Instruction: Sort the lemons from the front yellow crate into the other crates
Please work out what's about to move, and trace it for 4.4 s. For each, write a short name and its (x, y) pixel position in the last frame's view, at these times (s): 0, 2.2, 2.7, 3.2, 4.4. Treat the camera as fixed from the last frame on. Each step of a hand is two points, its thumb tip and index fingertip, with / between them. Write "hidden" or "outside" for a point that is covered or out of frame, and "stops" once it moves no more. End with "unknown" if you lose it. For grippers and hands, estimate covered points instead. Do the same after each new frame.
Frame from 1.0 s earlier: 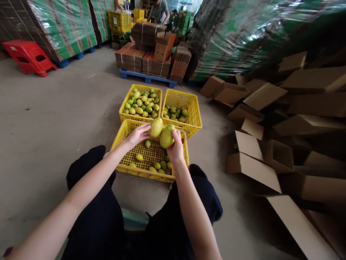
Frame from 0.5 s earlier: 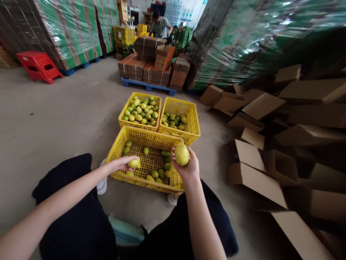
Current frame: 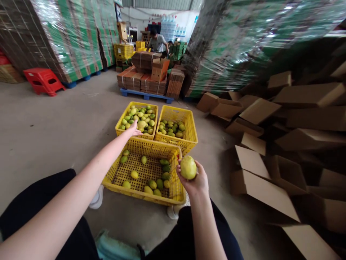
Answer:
green lemon: (144, 160) (144, 160) (144, 160) (139, 159) (119, 177)
left hand: (143, 121)/(143, 128) (130, 181)/(133, 182) (141, 172)/(147, 161) (138, 155)/(142, 162) (123, 173)/(124, 172)
right hand: (191, 160)/(184, 157) (139, 205)/(139, 206) unknown

